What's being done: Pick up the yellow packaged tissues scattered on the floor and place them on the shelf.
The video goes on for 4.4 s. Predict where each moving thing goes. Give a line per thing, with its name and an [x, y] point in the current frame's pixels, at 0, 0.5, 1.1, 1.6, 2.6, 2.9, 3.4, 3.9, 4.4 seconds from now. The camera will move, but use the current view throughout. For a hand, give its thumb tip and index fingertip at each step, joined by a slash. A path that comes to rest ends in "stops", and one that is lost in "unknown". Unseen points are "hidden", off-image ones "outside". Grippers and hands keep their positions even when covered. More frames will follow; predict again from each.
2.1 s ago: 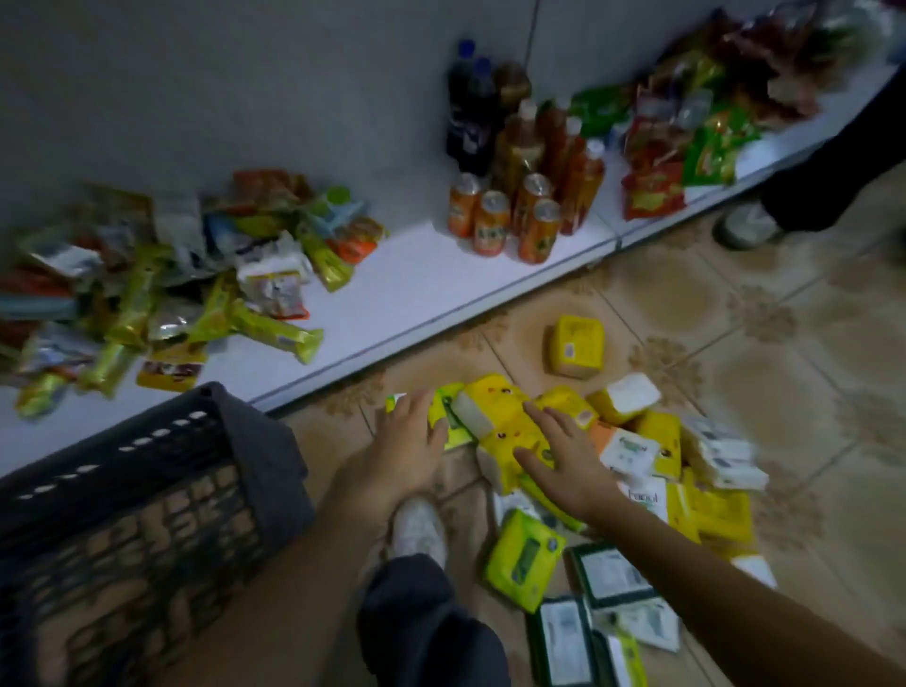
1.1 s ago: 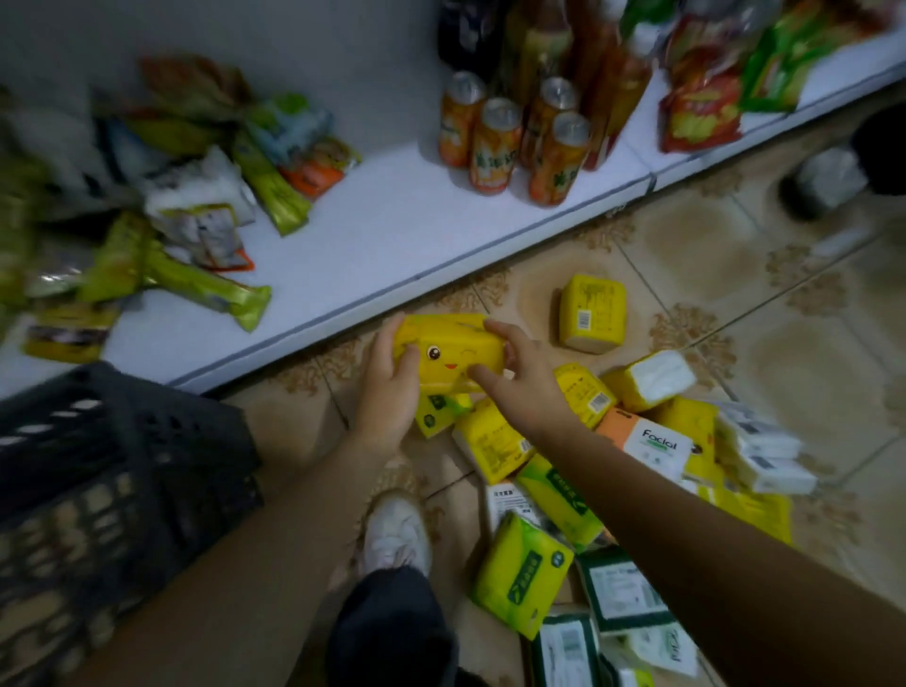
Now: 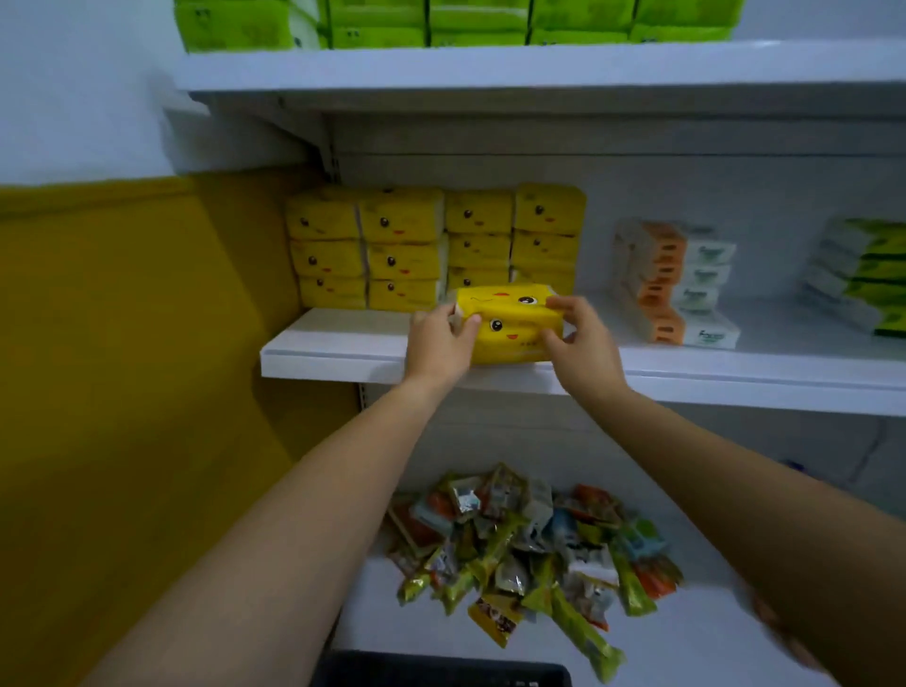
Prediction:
yellow tissue pack with cartoon face: [505, 323] [482, 299] stops
yellow tissue pack with cartoon face: outside outside outside outside outside outside [869, 686] [654, 494] [490, 285]
left hand: [479, 315]/[467, 316] [454, 297]/[439, 280] [499, 324]/[484, 302] outside/[772, 631] outside outside [822, 618]/[792, 613] [606, 484]/[604, 487] [455, 285]/[444, 281]
right hand: [546, 326]/[546, 297] [506, 304]/[516, 277] [531, 370]/[535, 329] outside outside outside outside [763, 567]/[749, 443] [524, 307]/[532, 264]

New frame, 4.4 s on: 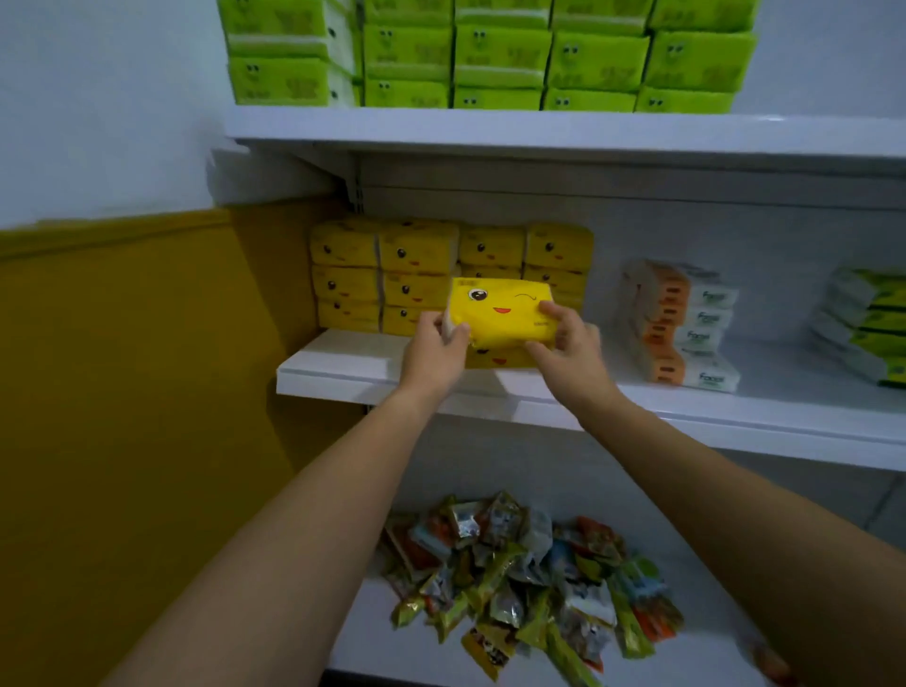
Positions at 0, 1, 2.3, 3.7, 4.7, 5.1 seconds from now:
yellow tissue pack with cartoon face: [498, 319] [496, 293] stops
yellow tissue pack with cartoon face: hidden hidden outside outside [525, 240] [505, 247]
left hand: [465, 318]/[455, 313] [509, 354]/[489, 320] outside outside/[604, 611] [489, 234]/[483, 221] [497, 255]/[478, 229]
right hand: [529, 342]/[538, 303] [548, 384]/[556, 340] outside outside/[808, 664] [542, 262]/[555, 237] [534, 274]/[540, 246]

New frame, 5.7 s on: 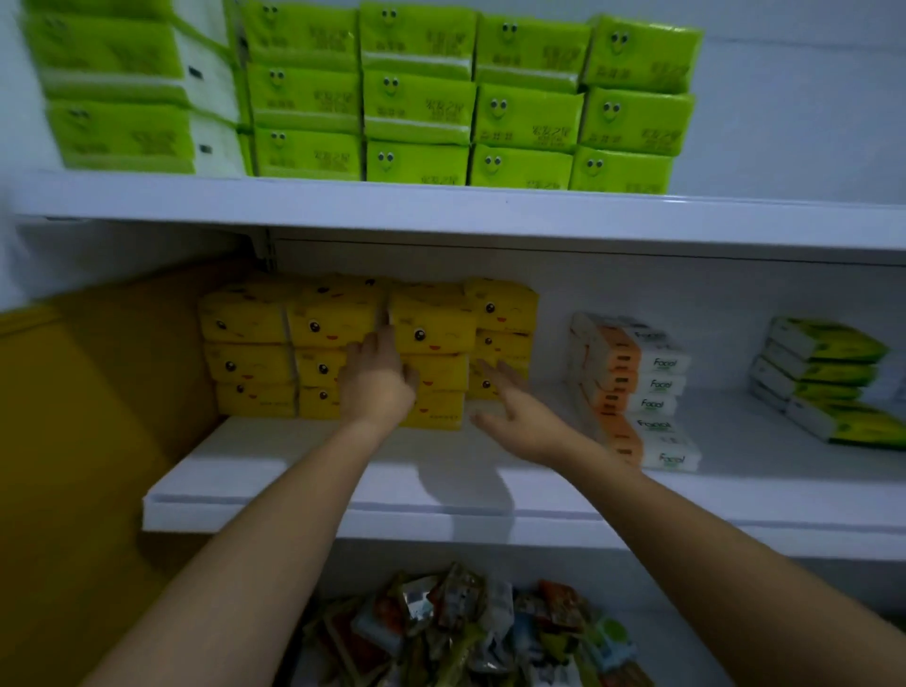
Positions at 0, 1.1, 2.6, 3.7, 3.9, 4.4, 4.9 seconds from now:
yellow tissue pack with cartoon face: outside outside outside outside [543, 560] [529, 429] [512, 406]
left hand: [406, 363]/[384, 311] outside outside outside/[492, 569] [508, 541]/[458, 442] [502, 432]/[498, 390] [498, 426]/[493, 413]
right hand: [468, 409]/[475, 355] outside outside outside [573, 620]/[598, 523] [550, 443]/[557, 417] [523, 452]/[542, 402]

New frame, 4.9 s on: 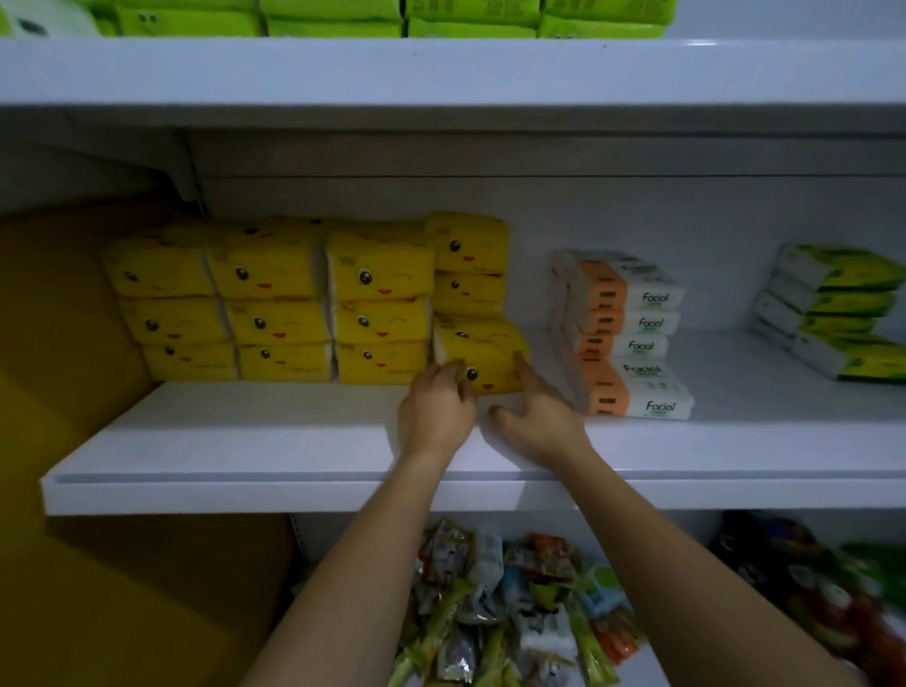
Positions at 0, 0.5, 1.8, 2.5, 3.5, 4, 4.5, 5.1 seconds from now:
yellow tissue pack with cartoon face: hidden hidden outside outside outside [551, 481] [496, 316] [483, 323]
left hand: [461, 377]/[458, 363] [485, 448]/[484, 398] outside outside outside [505, 475]/[479, 440] [457, 323]/[442, 306] [477, 378]/[446, 334]
right hand: [491, 404]/[513, 348] [498, 518]/[497, 445] outside outside outside [600, 525]/[631, 430] [526, 333]/[537, 299] [512, 387]/[520, 331]

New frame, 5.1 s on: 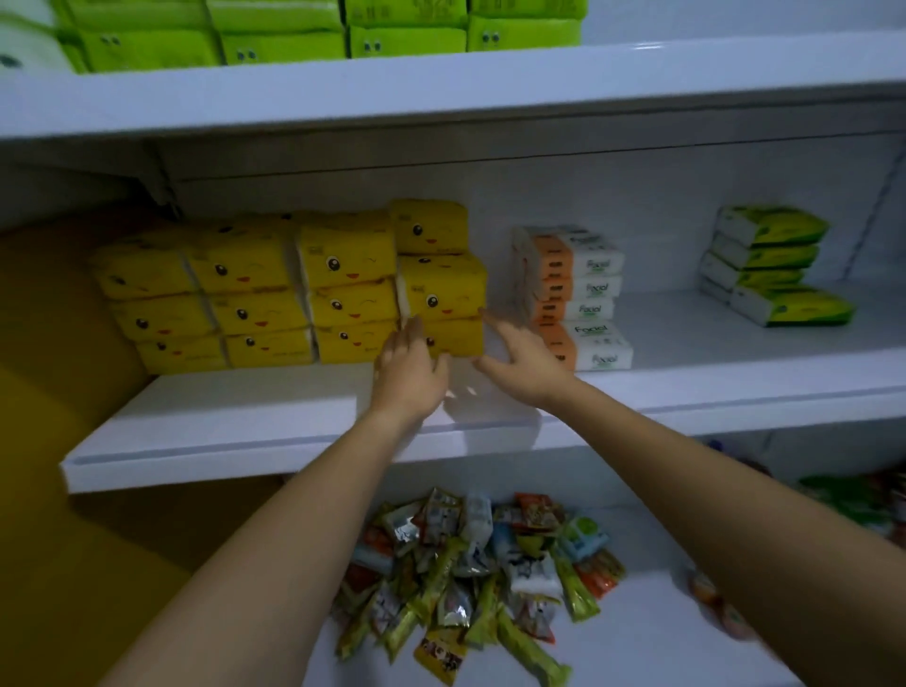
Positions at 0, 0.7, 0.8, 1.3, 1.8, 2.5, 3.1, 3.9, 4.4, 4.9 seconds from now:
yellow tissue pack with cartoon face: outside outside outside outside outside outside [473, 540] [456, 250] stops
left hand: [443, 348]/[414, 312] outside/[789, 653] outside outside outside outside/[739, 641] [449, 631]/[391, 487] [409, 285]/[432, 265] [431, 348]/[428, 308] outside/[811, 660]
right hand: [473, 353]/[479, 304] outside outside outside outside outside outside/[536, 518] [486, 263]/[500, 222] [493, 314]/[501, 271] outside

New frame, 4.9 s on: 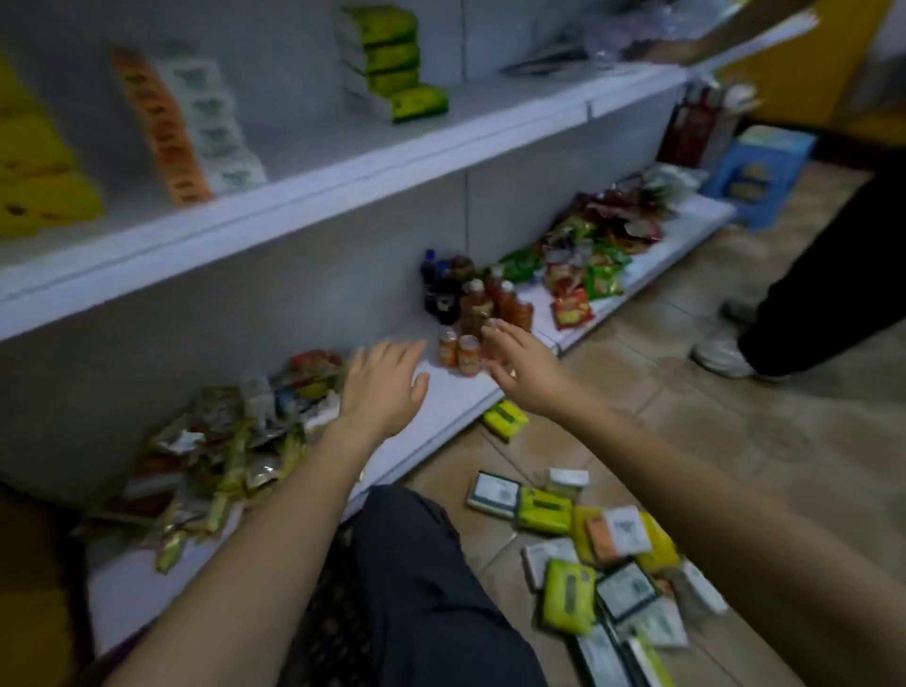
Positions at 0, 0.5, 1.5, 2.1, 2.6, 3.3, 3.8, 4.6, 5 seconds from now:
yellow tissue pack with cartoon face: [657, 544] [657, 544] [670, 511] [524, 375] [102, 422] outside outside outside hidden
left hand: [424, 366]/[419, 329] [634, 465]/[626, 452] [655, 503]/[647, 488] [501, 380]/[494, 366] [36, 421]/[36, 396] outside outside outside [366, 397]/[347, 366]
right hand: [487, 359]/[485, 326] [658, 501]/[664, 486] [685, 508]/[695, 519] [534, 370]/[544, 334] [158, 336]/[194, 346] outside outside outside [426, 403]/[427, 372]

